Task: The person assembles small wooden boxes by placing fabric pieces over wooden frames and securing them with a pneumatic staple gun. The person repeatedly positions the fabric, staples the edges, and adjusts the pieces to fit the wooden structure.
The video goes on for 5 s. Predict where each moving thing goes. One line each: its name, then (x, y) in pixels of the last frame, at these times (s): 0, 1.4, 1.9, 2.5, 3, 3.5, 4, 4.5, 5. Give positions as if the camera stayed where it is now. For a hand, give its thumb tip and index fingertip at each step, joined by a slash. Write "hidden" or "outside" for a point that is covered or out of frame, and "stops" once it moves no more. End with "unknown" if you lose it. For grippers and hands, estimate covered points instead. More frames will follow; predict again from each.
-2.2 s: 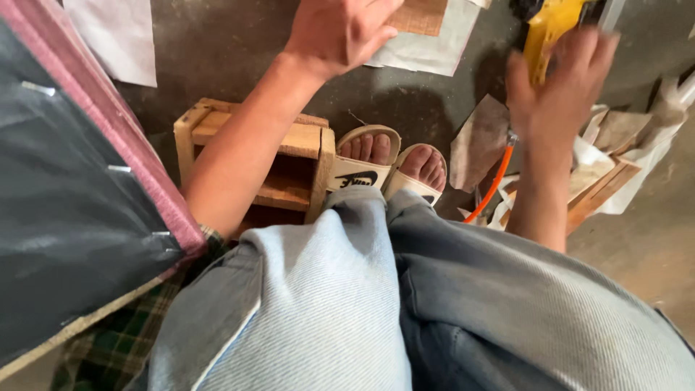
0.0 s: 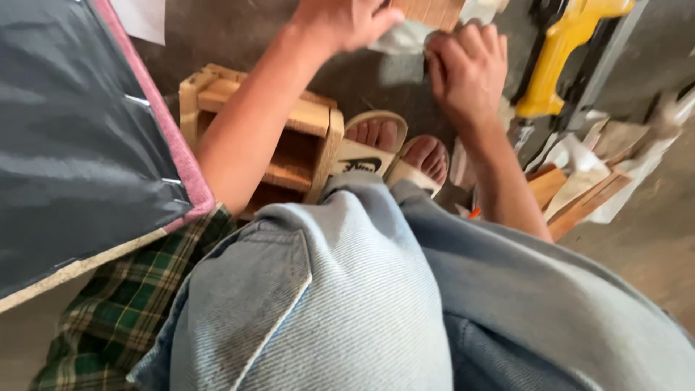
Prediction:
yellow pneumatic staple gun: (565, 46) (480, 39) (530, 28) (541, 60) (541, 60) (541, 60) (541, 60) (541, 31) (491, 37)
short wooden block with beige fabric: (426, 15) hidden hidden (415, 63) (413, 79) (410, 91) (424, 96) (437, 39) (437, 12)
right hand: (428, 53)/(434, 45) (458, 91)/(463, 67) (501, 70)/(565, 25) (446, 59)/(461, 42) (436, 84)/(436, 71) (437, 74)/(430, 70) (441, 108)/(438, 99) (519, 59)/(568, 9) (475, 41)/(477, 46)

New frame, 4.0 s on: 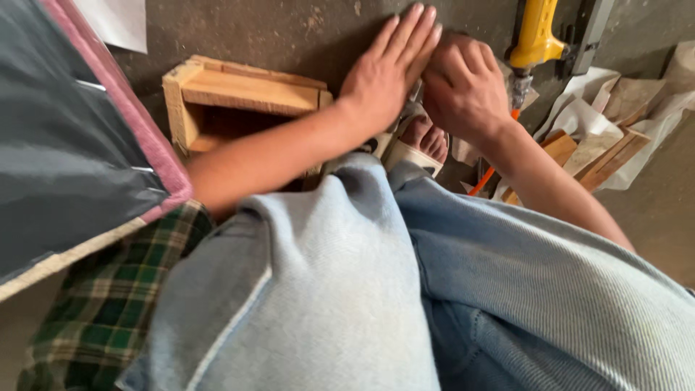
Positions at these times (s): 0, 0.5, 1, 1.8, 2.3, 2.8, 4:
yellow pneumatic staple gun: (541, 22) outside outside outside (521, 35) stops
short wooden block with beige fabric: (418, 74) (429, 11) outside outside outside (415, 25) (399, 53)
left hand: (407, 76)/(434, 23) (415, 9)/outside (421, 20)/outside (428, 20)/outside (404, 4)/(376, 6) unknown
right hand: (437, 85)/(431, 75) (518, 25)/outside (462, 6)/(466, 11) (471, 2)/outside (429, 76)/(433, 71) (434, 24)/(456, 10) (423, 42)/(427, 23)

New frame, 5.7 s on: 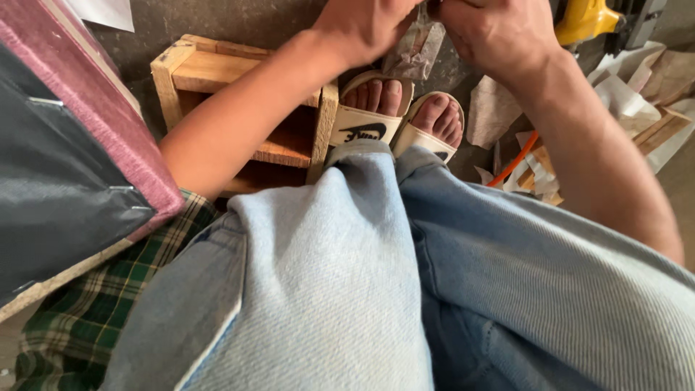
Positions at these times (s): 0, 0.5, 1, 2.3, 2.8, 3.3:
yellow pneumatic staple gun: (589, 15) (589, 15) outside (542, 4) outside outside
short wooden block with beige fabric: (416, 41) (442, 60) hidden outside hidden hidden
right hand: (463, 21)/(450, 21) (449, 75)/(451, 48) outside outside (684, 70)/outside (604, 135)/(613, 138)

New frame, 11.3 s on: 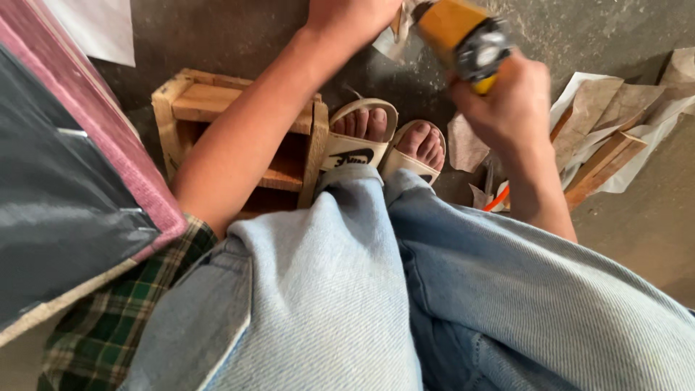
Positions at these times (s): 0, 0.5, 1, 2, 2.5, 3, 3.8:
yellow pneumatic staple gun: (469, 46) (583, 43) (583, 43) (583, 43) (583, 43) (583, 43) (583, 5)
long wooden block with beige fabric: hidden (415, 29) (417, 20) (412, 65) (408, 64) (418, 74) (446, 7)
right hand: (456, 79)/(471, 65) outside (454, 65)/(469, 63) (446, 52)/(452, 37) (444, 39)/(444, 29) (447, 56)/(434, 48) (569, 11)/outside

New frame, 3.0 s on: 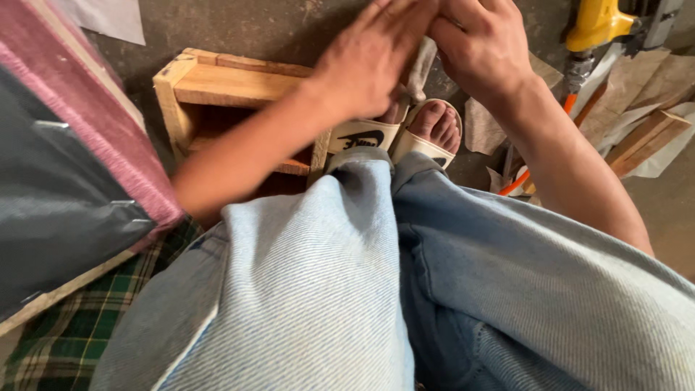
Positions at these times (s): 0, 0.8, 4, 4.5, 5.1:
yellow pneumatic staple gun: (599, 20) outside (618, 9) stops
long wooden block with beige fabric: (418, 54) outside (428, 39) (433, 43) (459, 34)
left hand: (395, 72)/outside outside (419, 20)/(426, 20) (422, 5)/(429, 4) (454, 40)/outside
right hand: (449, 34)/(434, 25) outside (464, 18)/outside (463, 24)/(454, 24) (451, 60)/(467, 0)

